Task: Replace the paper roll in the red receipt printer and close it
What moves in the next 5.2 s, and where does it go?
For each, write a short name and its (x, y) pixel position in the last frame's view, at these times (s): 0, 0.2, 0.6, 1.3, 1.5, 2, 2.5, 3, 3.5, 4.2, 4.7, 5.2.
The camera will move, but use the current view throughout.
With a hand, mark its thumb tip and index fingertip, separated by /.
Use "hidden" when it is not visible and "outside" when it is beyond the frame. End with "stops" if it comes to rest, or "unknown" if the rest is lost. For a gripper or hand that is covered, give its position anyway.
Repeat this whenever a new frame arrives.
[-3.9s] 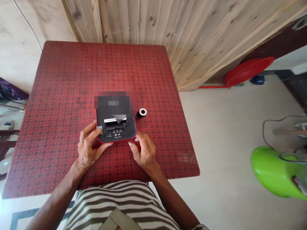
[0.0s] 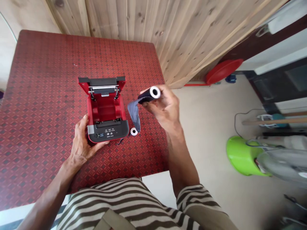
red and black receipt printer: (106, 116) (107, 116) (108, 116) (108, 116) (106, 116) (106, 118) (107, 116) (108, 117) (109, 119) (110, 121) stops
black paper roll with white ends: (150, 95) (128, 107) (103, 112) (104, 116) (104, 112) (105, 112) hidden hidden hidden hidden hidden hidden
left hand: (108, 142)/(85, 116) (108, 142)/(86, 117) (108, 142)/(86, 117) (109, 143)/(87, 117) (99, 144)/(77, 112) (98, 100)/(98, 78) (109, 144)/(107, 116) (108, 141)/(97, 117) (105, 140)/(91, 127) (104, 142)/(92, 129) (103, 144)/(91, 130) (103, 145)/(90, 131)
right hand: (142, 103)/(145, 93) (127, 116)/(121, 104) (110, 109)/(107, 113) (113, 118)/(96, 118) (107, 127)/(102, 127) (108, 131)/(105, 129) (107, 134)/(106, 129) (131, 115)/(127, 112) (127, 116)/(120, 114) (129, 118)/(121, 120) (129, 119)/(121, 119) (129, 121)/(125, 128)

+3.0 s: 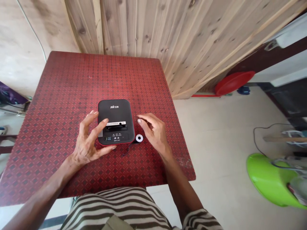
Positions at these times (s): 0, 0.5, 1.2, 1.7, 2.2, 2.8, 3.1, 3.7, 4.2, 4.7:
left hand: (114, 145)/(107, 122) (112, 144)/(101, 131) (111, 146)/(102, 132) (109, 148)/(101, 132) stops
right hand: (138, 121)/(134, 119) (134, 123)/(127, 120) (135, 125)/(127, 126) (135, 126)/(128, 125) (135, 127)/(131, 134) (134, 125)/(129, 124) (134, 126)/(128, 124) (126, 123)/(121, 121) (114, 116)/(112, 117) (115, 118)/(112, 118)

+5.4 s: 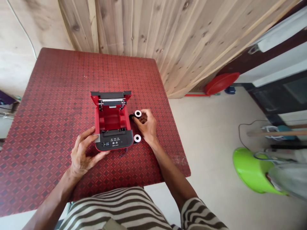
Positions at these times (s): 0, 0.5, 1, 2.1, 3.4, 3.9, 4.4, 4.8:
black paper roll with white ends: (137, 139) (137, 139) (144, 140) (110, 122) hidden hidden hidden hidden
left hand: (108, 149)/(97, 136) (107, 149)/(97, 135) (108, 149)/(97, 135) (108, 150)/(98, 136) (114, 155)/(112, 125) (110, 152)/(102, 127) (104, 150)/(98, 136) (107, 150)/(98, 136)
right hand: (132, 117)/(138, 115) (139, 126)/(141, 118) (138, 144)/(136, 135) (110, 135)/(108, 134) (117, 141)/(109, 141) (139, 142)/(135, 146) (133, 140)/(135, 150) (133, 139)/(135, 149)

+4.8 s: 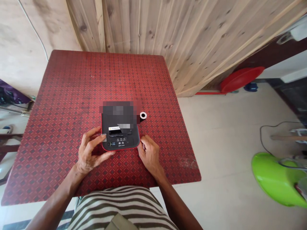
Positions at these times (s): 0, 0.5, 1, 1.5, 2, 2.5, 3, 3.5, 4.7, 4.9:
black paper roll with white ends: hidden (119, 123) (115, 122) (117, 120) (144, 139) stops
black paper roll with white ends: (142, 117) (142, 117) (142, 117) (142, 117) (142, 117) (142, 117) (134, 129) (115, 122) (118, 123) hidden
left hand: (113, 149)/(104, 135) (113, 149)/(105, 136) (113, 149)/(105, 135) (113, 149)/(105, 135) (112, 147)/(104, 135) (112, 147)/(104, 134) (112, 149)/(104, 134) (113, 149)/(105, 134) (108, 117)/(110, 95) (114, 148)/(116, 121)
right hand: (139, 139)/(141, 149) (141, 140)/(143, 151) (116, 119)/(114, 119) (119, 122)/(117, 121) (143, 142)/(143, 137) (150, 128)/(149, 119) (134, 132)/(126, 121) (117, 116)/(115, 120) (123, 136)/(118, 140) (122, 141)/(116, 141)

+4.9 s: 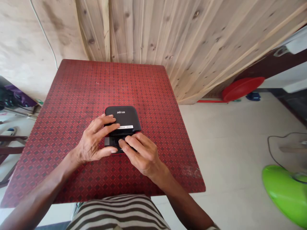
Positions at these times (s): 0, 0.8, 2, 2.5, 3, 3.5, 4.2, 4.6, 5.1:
black paper roll with white ends: (145, 145) (145, 145) (145, 145) (145, 145) (145, 145) (145, 145) (145, 145) (146, 145) (119, 126)
black paper roll with white ends: hidden hidden hidden (121, 126) (118, 127) (131, 125) (144, 122) stops
left hand: (116, 151)/(119, 125) (118, 152)/(112, 134) (116, 153)/(107, 139) stops
right hand: (124, 145)/(118, 144) (148, 125)/(143, 126) (144, 125)/(140, 127) (128, 126)/(124, 126) (119, 118)/(116, 120) (131, 127)/(128, 121) (145, 130)/(149, 121) (145, 148)/(144, 143) (121, 124)/(118, 124)

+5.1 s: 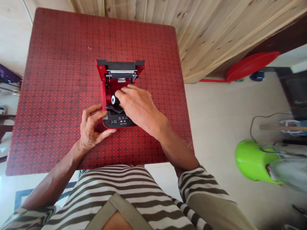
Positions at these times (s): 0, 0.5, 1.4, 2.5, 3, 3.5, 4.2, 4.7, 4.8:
left hand: (116, 130)/(105, 114) (116, 130)/(107, 113) (104, 76)/(89, 41) (121, 132)/(117, 104) (116, 129)/(105, 112) stops
right hand: (119, 98)/(116, 99) (117, 93)/(113, 96) (123, 108)/(120, 111) (152, 119)/(149, 112) (141, 124)/(142, 114) (145, 121)/(142, 116) (141, 103)/(135, 99) (115, 95)/(113, 98) (115, 95)/(112, 97)

